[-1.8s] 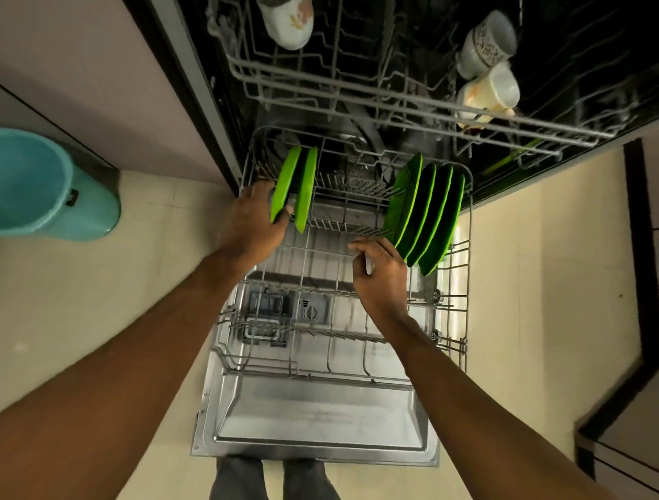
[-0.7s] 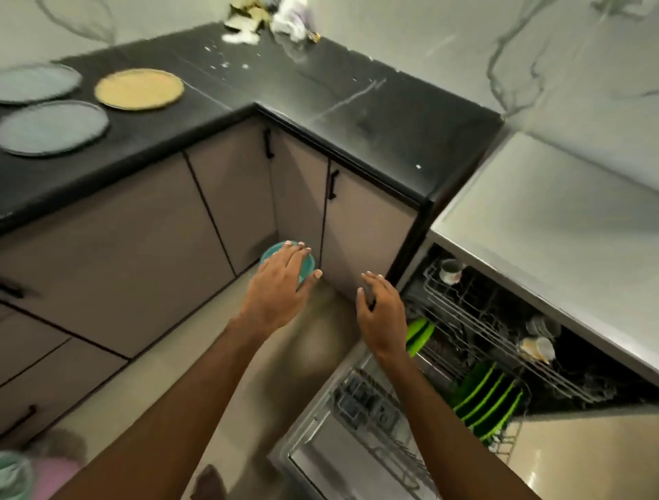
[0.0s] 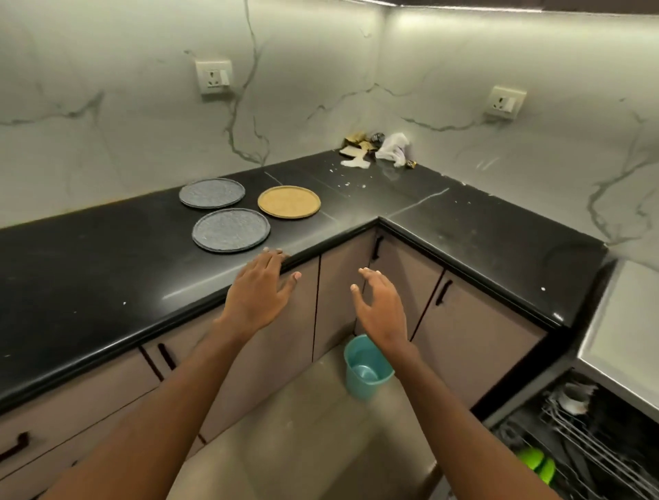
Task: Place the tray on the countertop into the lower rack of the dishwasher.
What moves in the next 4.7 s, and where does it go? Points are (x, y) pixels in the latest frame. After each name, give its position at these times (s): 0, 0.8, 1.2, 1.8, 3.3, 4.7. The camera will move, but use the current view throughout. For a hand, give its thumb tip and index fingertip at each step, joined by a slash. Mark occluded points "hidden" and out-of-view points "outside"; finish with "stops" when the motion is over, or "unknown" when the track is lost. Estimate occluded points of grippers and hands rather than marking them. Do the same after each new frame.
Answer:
large dark gray speckled plate: (231, 230) (231, 230) (231, 230) (233, 239) (296, 241) (426, 453)
yellow speckled plate: (288, 202) (288, 202) (288, 202) (288, 203) (368, 233) outside
left hand: (296, 274)/(285, 255) (265, 209)/(255, 200) (253, 208)/(251, 201) (255, 209)/(253, 207) (271, 215)/(266, 218) (427, 431)/(420, 428)
right hand: (354, 286)/(361, 269) (316, 205)/(317, 198) (308, 203)/(312, 199) (312, 210)/(318, 211) (403, 236)/(407, 231) outside

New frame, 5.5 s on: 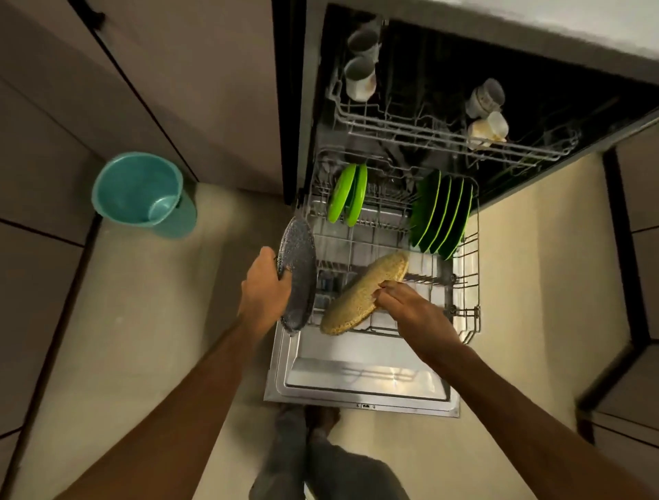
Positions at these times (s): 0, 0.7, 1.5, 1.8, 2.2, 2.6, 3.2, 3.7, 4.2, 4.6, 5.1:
large dark gray speckled plate: (297, 273) (294, 270) (297, 261) (295, 261) (297, 263) (296, 257) (299, 264) (302, 266) (306, 265) stops
yellow speckled plate: (364, 293) (362, 293) (362, 290) (359, 286) (359, 284) (359, 288) (359, 284) (347, 272) (338, 264) stops
left hand: (285, 265)/(276, 268) (295, 269)/(287, 265) (296, 251)/(289, 240) (294, 252)/(286, 242) (297, 248)/(292, 234) (297, 242)/(294, 228) (303, 259)/(296, 247) (307, 256)/(295, 257) (302, 258)/(296, 258) stops
right hand: (396, 322)/(377, 302) (391, 298)/(377, 294) (392, 295)/(375, 290) (389, 287)/(371, 286) (390, 287)/(372, 283) (387, 289)/(373, 287) (390, 287)/(375, 283) (370, 280)/(358, 279) (359, 272)/(343, 274) (362, 271)/(343, 271) (360, 269)/(343, 269)

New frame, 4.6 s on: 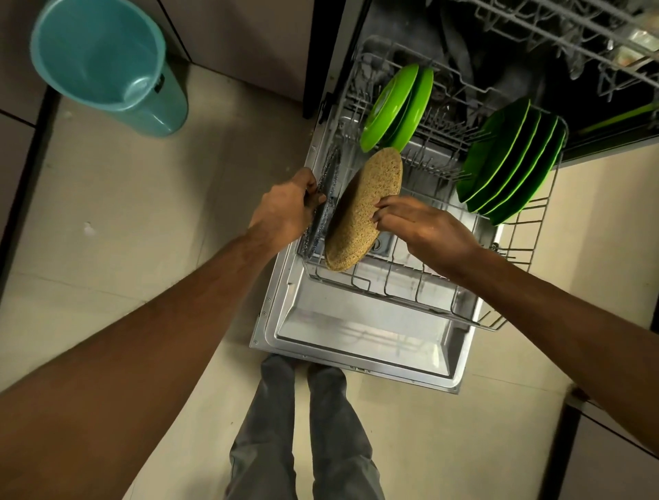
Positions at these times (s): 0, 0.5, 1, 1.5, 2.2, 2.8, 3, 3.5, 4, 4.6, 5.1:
yellow speckled plate: (364, 209) (363, 208) (368, 209) (360, 206) (349, 211) (333, 204) stops
left hand: (322, 194)/(314, 191) (322, 195)/(314, 191) (322, 199)/(315, 193) (322, 199)/(315, 192) (322, 201)/(315, 198) (291, 217)/(285, 225) (275, 232)/(268, 234) unknown
right hand: (410, 231)/(380, 225) (407, 227)/(380, 221) (413, 226)/(386, 223) (399, 221)/(375, 221) (371, 231)/(346, 222) (405, 242)/(395, 226) (414, 237)/(399, 213) unknown

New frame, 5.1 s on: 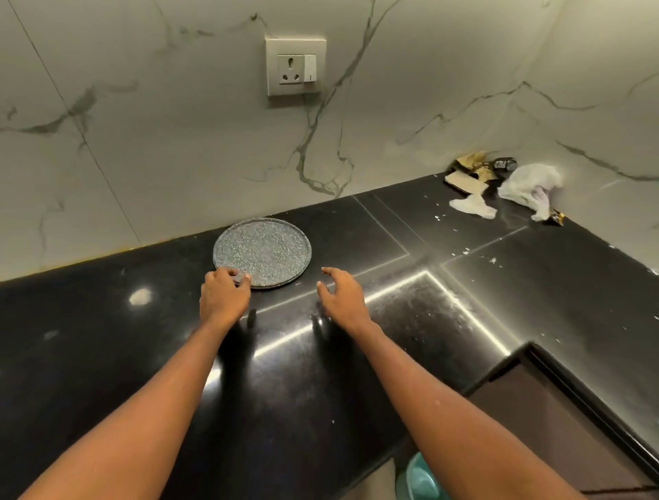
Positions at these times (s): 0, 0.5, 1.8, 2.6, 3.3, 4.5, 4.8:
gray speckled plate: (262, 253) (266, 250) (426, 490) outside outside outside outside
left hand: (249, 274)/(236, 275) (240, 276)/(235, 277) outside outside outside outside outside
right hand: (319, 284)/(324, 270) (312, 270)/(307, 262) outside outside outside outside outside

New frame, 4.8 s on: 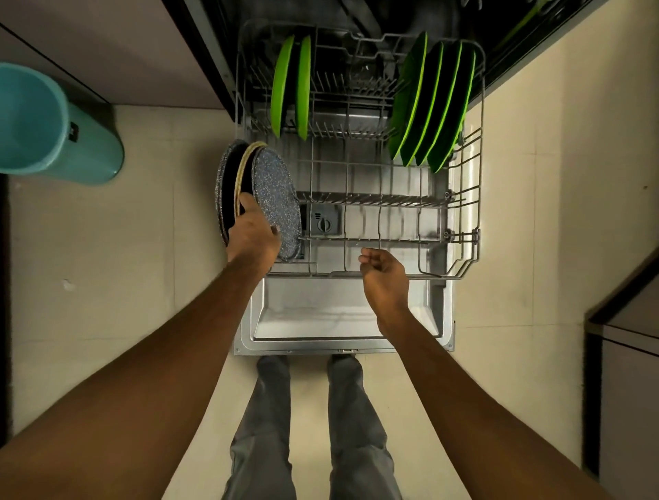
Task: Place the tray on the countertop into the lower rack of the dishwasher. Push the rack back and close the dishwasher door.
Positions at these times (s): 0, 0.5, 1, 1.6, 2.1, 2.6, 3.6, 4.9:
gray speckled plate: (275, 204) (289, 19) stops
lower dishwasher wire rack: (356, 160) (356, 160) (358, 161) (361, 86) (363, 15) (362, 8) (371, 57) (371, 57)
stainless steel dishwasher door: (348, 243) (348, 243) (348, 243) (348, 243) (348, 243) (348, 243) (348, 243) (336, 233)
left hand: (273, 227)/(247, 201) (295, 256)/(283, 256) (301, 256)/(306, 264) (307, 181)/(317, 185) (313, 88)/(321, 95) (319, 79)/(324, 73) (350, 260)/(355, 261) (292, 354)/(309, 344)
right hand: (365, 259)/(362, 252) (386, 264)/(381, 265) (397, 270)/(392, 270) (394, 178)/(388, 184) (403, 79)/(392, 94) (409, 73)/(395, 73) (394, 254)/(386, 255) (388, 355)/(372, 349)

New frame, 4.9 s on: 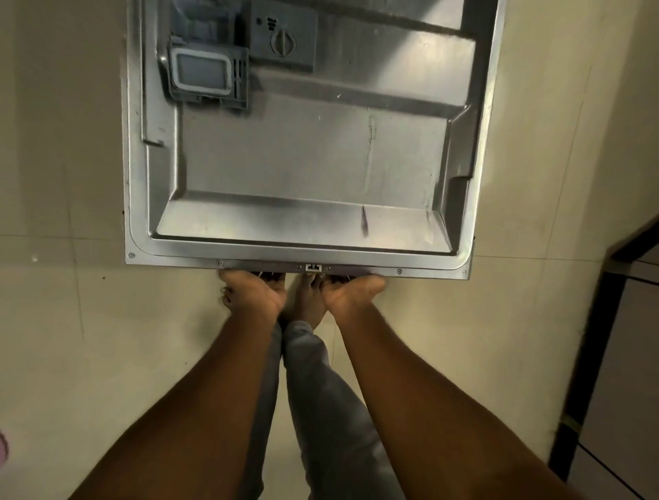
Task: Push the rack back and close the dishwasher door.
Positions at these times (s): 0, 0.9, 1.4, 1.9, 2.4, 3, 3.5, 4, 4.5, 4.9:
stainless steel dishwasher door: (309, 103) outside hidden hidden hidden hidden hidden hidden hidden hidden

